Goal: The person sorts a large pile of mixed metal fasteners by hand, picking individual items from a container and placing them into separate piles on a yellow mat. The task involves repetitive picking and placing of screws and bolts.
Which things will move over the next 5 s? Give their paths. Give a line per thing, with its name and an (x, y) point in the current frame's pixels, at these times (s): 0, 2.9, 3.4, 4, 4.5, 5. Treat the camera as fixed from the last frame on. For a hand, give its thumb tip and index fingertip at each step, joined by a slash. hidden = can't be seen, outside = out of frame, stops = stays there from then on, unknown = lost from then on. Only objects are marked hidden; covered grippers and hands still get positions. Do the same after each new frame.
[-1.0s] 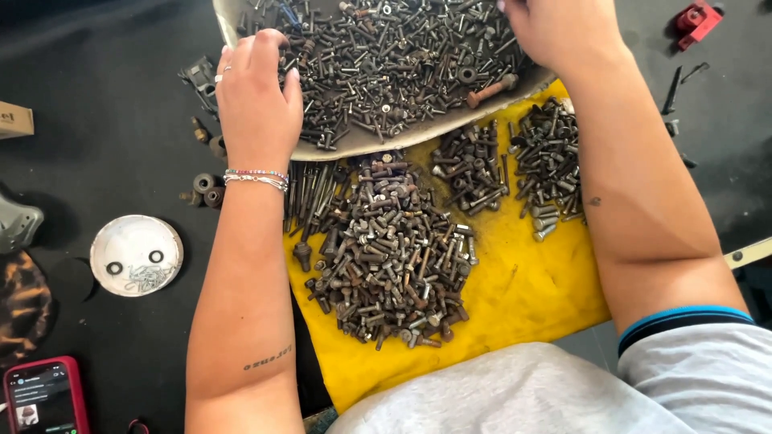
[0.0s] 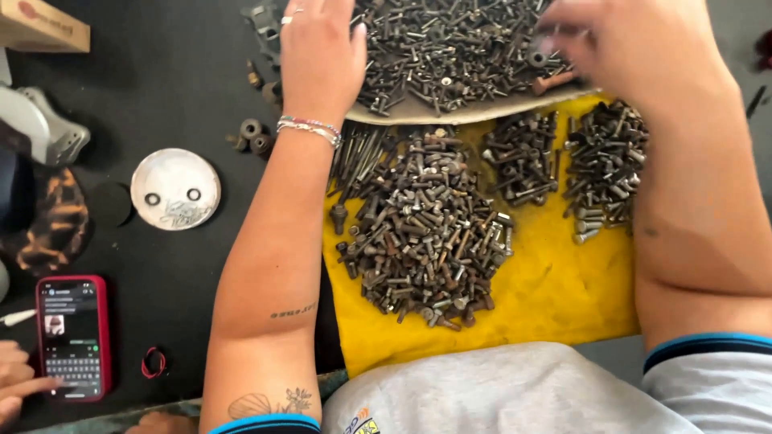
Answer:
left hand: (360, 21)/outside (330, 43)/(341, 9) (337, 27)/outside (340, 21)/outside (341, 22)/outside (340, 20)/outside
right hand: (552, 38)/(554, 23) (552, 34)/(540, 11) outside (483, 45)/(479, 39) (494, 14)/(488, 6) (492, 22)/(490, 18)

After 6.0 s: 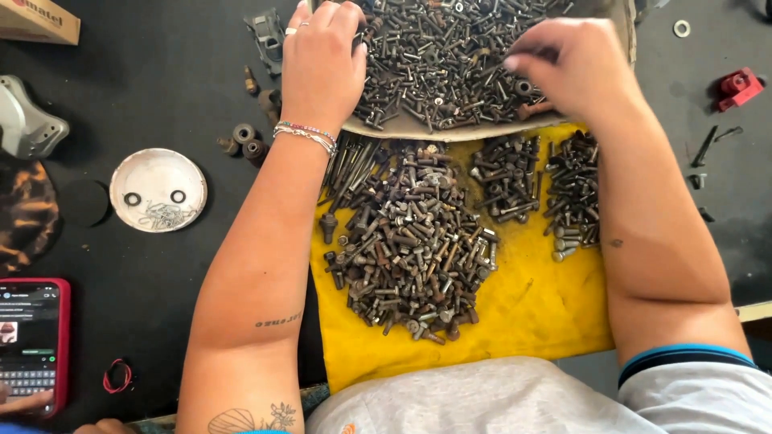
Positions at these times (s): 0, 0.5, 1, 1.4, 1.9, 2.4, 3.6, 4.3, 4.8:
thick round metal washer: (523, 87) (523, 87) (523, 87) (523, 87) (517, 48) (512, 40) stops
right hand: (509, 63)/(510, 55) (496, 83)/(497, 76) (513, 70)/(517, 61) (538, 53)/(543, 48) (553, 33)/(553, 28) (535, 70)/(536, 67) (564, 33)/(564, 23) (577, 59)/(578, 53) (574, 54)/(583, 47)

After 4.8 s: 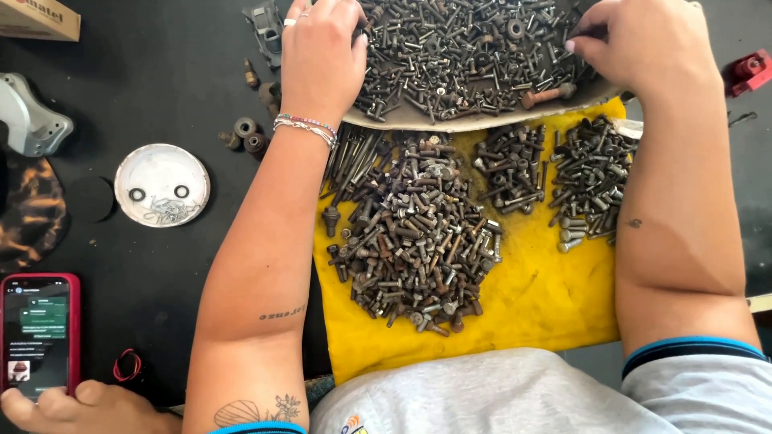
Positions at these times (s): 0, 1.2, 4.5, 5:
right hand: (579, 40)/(588, 32) (559, 58)/(563, 49) (614, 21)/(617, 10) (571, 8)/outside

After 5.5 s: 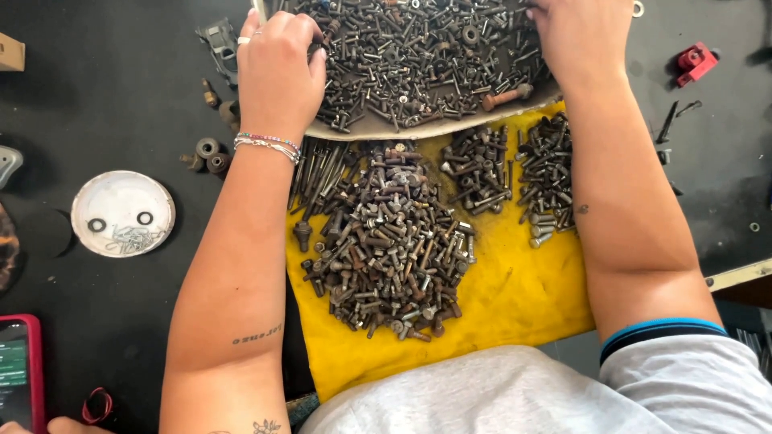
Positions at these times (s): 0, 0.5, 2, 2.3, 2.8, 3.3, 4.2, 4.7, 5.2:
short steel bolt: hidden hidden hidden hidden hidden (473, 31) (394, 178) (387, 171) hidden

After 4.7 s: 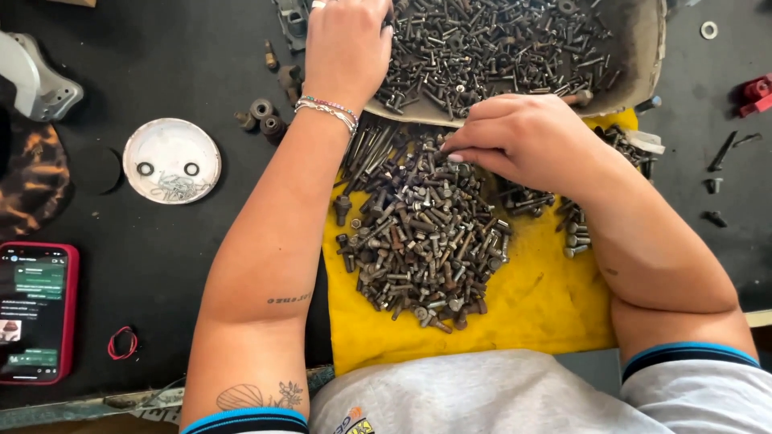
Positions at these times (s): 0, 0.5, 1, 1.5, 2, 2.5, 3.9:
left hand: (387, 23)/(381, 21) (387, 21)/(383, 22) (387, 22)/(386, 16) (386, 24)/(384, 18) (383, 30)/(386, 18) (340, 30)/outside (415, 61)/(408, 17)
right hand: (459, 152)/(447, 146) (528, 74)/(515, 71) (522, 51)/(527, 45) (529, 51)/(529, 43) (515, 51)/(519, 44) (533, 26)/(535, 15) (532, 28)/(531, 16)

